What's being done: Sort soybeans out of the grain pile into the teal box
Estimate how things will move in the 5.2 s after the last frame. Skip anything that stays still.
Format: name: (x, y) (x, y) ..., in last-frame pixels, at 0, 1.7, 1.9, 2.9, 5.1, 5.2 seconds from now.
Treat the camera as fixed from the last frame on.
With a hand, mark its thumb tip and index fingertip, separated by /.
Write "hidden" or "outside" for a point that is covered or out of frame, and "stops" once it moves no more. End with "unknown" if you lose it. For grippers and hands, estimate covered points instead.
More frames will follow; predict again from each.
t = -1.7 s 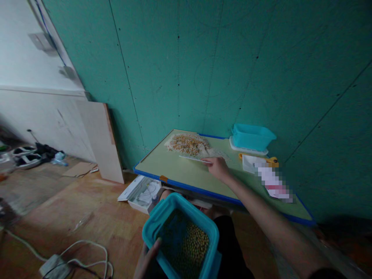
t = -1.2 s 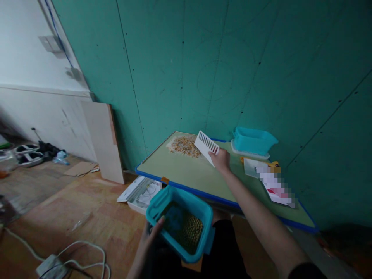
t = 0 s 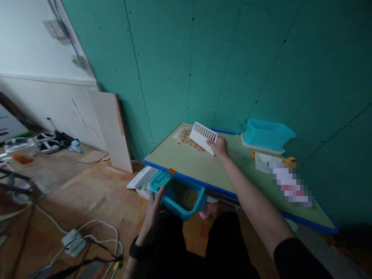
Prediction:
white slotted plastic scraper: (203, 138) (231, 129) (270, 138) (200, 140) (186, 142) (185, 139)
right hand: (207, 141)/(207, 140) (236, 137)/(238, 135) (269, 146)/(276, 147) (204, 143)/(206, 144) (190, 144)/(193, 143) (190, 143)/(192, 142)

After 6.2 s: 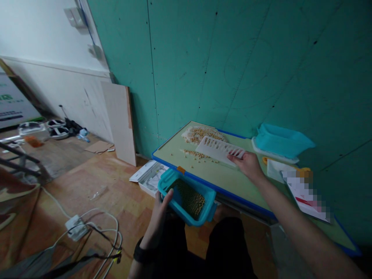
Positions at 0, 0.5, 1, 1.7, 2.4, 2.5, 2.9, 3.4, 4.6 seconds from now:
teal plastic box with clip handles: (187, 197) (187, 197) (188, 196) (189, 196) (183, 192) (180, 190) (178, 189) (173, 187) (183, 195)
white slotted plastic scraper: (219, 151) (241, 165) (233, 169) (223, 175) (217, 163) (213, 161) (197, 163) (187, 154) (221, 159)
left hand: (171, 187)/(168, 185) (173, 188)/(168, 186) (175, 187)/(170, 185) (174, 186)/(170, 185) (169, 184)/(164, 183) (168, 181)/(163, 181) (164, 179)/(162, 179) (158, 180)/(156, 178) (170, 187)/(165, 186)
right hand: (225, 154)/(227, 155) (250, 171)/(250, 175) (240, 174)/(238, 177) (232, 181)/(227, 181) (223, 168)/(223, 173) (219, 167)/(220, 171) (205, 167)/(203, 169) (193, 157)/(192, 158) (228, 163)/(228, 166)

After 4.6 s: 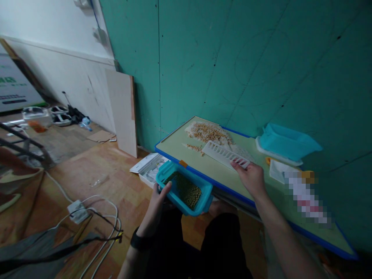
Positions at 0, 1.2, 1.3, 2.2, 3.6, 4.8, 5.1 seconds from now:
teal plastic box with clip handles: (184, 188) (185, 188) (186, 188) (185, 187) (185, 188) (191, 190) (190, 190)
white slotted plastic scraper: (225, 156) (218, 159) (217, 162) (239, 156) (223, 155) (211, 175) (232, 150)
right hand: (232, 161)/(231, 164) (225, 163)/(225, 166) (223, 166)/(223, 168) (245, 161)/(247, 167) (230, 162)/(230, 166) (222, 178)/(216, 176) (236, 155)/(237, 156)

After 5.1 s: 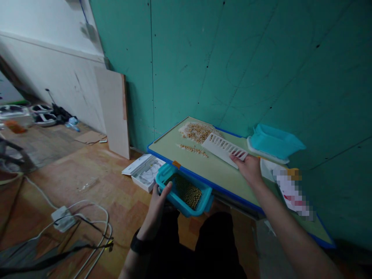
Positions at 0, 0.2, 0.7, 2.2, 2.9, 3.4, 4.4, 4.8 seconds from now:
teal plastic box with clip handles: (184, 190) (183, 189) (183, 190) (183, 190) (187, 193) (202, 203) (187, 194) (188, 195)
white slotted plastic scraper: (224, 150) (221, 152) (219, 154) (214, 158) (216, 164) (237, 184) (214, 179) (198, 175)
left hand: (171, 179)/(165, 179) (171, 179)/(165, 179) (171, 179)/(165, 179) (170, 179)/(165, 179) (174, 181)/(168, 180) (189, 188)/(180, 178) (172, 181)/(168, 179) (174, 182)/(169, 180)
right hand: (228, 154)/(229, 155) (225, 155)/(227, 156) (223, 157)/(225, 157) (221, 162)/(222, 162) (223, 167)/(225, 171) (245, 190)/(241, 190) (223, 183)/(218, 182) (215, 183)/(201, 176)

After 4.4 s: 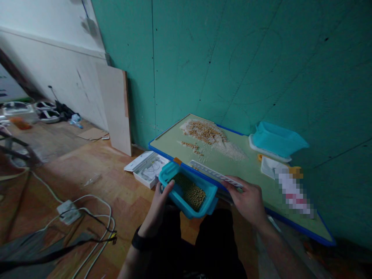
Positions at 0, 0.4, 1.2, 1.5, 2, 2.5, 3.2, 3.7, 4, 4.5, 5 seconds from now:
white slotted plastic scraper: (215, 176) (199, 172) (213, 176) (228, 166) (222, 151) (222, 153) (221, 156) (220, 158) (220, 157) (219, 158) (216, 159)
right hand: (224, 180)/(218, 179) (216, 180)/(202, 173) (238, 192)/(219, 179) (246, 178)/(233, 169) (228, 157)/(226, 157) (226, 157)/(227, 158) (226, 160)/(226, 161) (225, 162)/(228, 164) (225, 161)/(227, 163) (224, 161)/(227, 164) (221, 164)/(223, 168)

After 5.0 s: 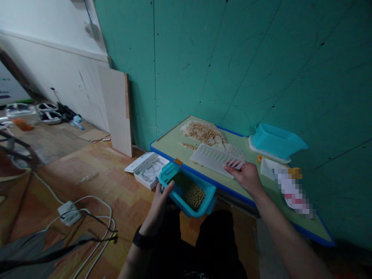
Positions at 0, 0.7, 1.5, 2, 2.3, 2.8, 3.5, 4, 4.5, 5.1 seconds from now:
teal plastic box with clip handles: (187, 190) (187, 190) (186, 190) (186, 190) (185, 191) (186, 189) (178, 187) (180, 188) stops
white slotted plastic scraper: (216, 160) (220, 158) (211, 154) (208, 155) (205, 156) (205, 169) (197, 136) (185, 135) (176, 159) (203, 165)
left hand: (174, 178)/(170, 178) (173, 178)/(169, 177) (172, 177)/(168, 176) (171, 178)/(168, 177) (171, 178)/(168, 178) (171, 177)/(168, 176) (165, 176)/(161, 175) (168, 178)/(162, 178) (169, 178)/(162, 178) (172, 180)/(165, 177)
right hand: (221, 165)/(223, 169) (225, 164)/(225, 167) (217, 157)/(217, 160) (214, 158)/(214, 161) (211, 160)/(211, 163) (210, 175)/(208, 176) (201, 140)/(202, 142) (189, 144)/(188, 147) (193, 169)/(183, 163) (223, 179)/(210, 169)

